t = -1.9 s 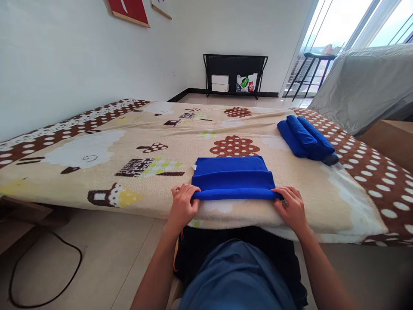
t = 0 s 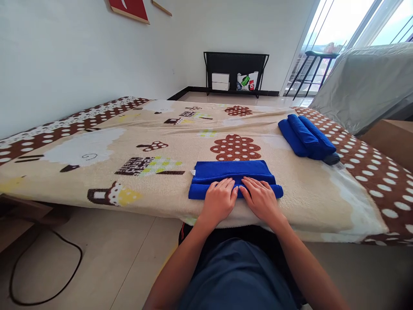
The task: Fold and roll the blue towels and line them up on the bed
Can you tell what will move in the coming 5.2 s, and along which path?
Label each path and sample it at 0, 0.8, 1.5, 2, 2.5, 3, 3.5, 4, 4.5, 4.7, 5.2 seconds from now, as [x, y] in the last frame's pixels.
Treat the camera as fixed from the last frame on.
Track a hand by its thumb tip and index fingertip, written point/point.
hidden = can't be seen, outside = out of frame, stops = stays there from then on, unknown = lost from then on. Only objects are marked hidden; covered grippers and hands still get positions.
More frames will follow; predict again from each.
left hand: [237, 189]/[237, 182] [236, 189]/[239, 184] [213, 184]/[215, 178] [200, 171]/[200, 167] [200, 163]/[199, 161] [199, 156]/[199, 155] [200, 159]/[200, 159] [193, 158]/[197, 156] [228, 184]/[228, 176] [211, 183]/[213, 175] [199, 200]/[210, 189]
right hand: [242, 188]/[241, 181] [239, 186]/[237, 184] [256, 184]/[254, 177] [264, 170]/[263, 169] [261, 161]/[264, 161] [266, 154]/[268, 156] [263, 158]/[265, 159] [268, 158]/[266, 159] [240, 185]/[240, 175] [253, 184]/[252, 174] [275, 199]/[266, 188]

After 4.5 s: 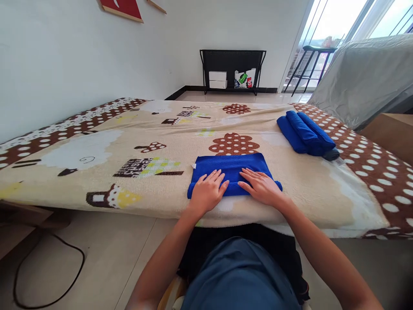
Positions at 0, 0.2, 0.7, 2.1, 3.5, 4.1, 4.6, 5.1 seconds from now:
left hand: [226, 184]/[227, 176] [210, 183]/[211, 175] [198, 201]/[208, 189] [232, 194]/[235, 183] [209, 177]/[205, 169] [195, 200]/[201, 188] [195, 191]/[202, 183] [190, 188]/[196, 181]
right hand: [239, 184]/[238, 174] [252, 182]/[251, 172] [274, 197]/[265, 186] [241, 191]/[234, 183] [254, 172]/[254, 166] [277, 192]/[271, 182] [274, 188]/[270, 179] [276, 181]/[270, 182]

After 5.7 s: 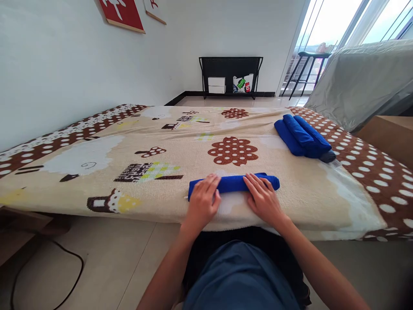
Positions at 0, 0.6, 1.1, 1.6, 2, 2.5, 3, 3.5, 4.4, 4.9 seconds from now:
blue towel: [232, 183] [232, 181] [232, 181] [234, 189] [234, 187] [235, 183] [237, 177] [265, 147] [249, 139] [258, 136]
left hand: [216, 192]/[221, 178] [215, 189]/[212, 177] [206, 187]/[208, 179] [223, 202]/[226, 184] [230, 194]/[229, 180] [212, 187]/[209, 179] [205, 185]/[205, 176] [235, 219]/[237, 207] [248, 195]/[242, 184] [247, 191]/[241, 175]
right hand: [252, 193]/[243, 178] [254, 185]/[251, 172] [259, 186]/[257, 175] [255, 196]/[247, 183] [247, 193]/[244, 180] [260, 188]/[259, 178] [268, 175]/[263, 165] [271, 96]/[281, 100] [226, 103]/[238, 93] [248, 98]/[259, 92]

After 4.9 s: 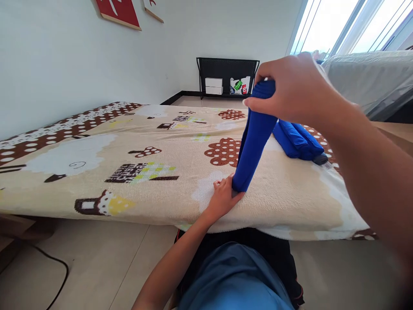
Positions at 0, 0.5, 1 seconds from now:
blue towel: [256, 138] [289, 133] [314, 72]
right hand: [247, 101]/[258, 95] [284, 97]/[303, 86] [325, 47]/[346, 41]

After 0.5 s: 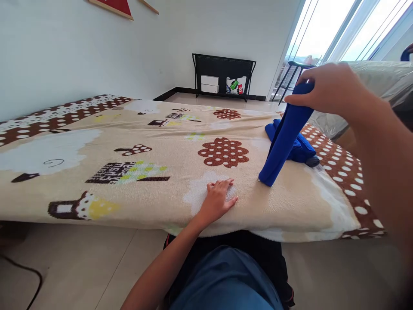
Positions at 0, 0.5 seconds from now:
blue towel: [285, 136] [310, 76]
right hand: [281, 99]/[300, 90] [322, 52]/[341, 47]

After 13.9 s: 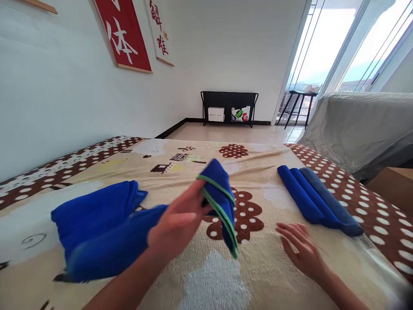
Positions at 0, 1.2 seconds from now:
right hand: [287, 240]/[277, 231] [238, 232]/[238, 233]

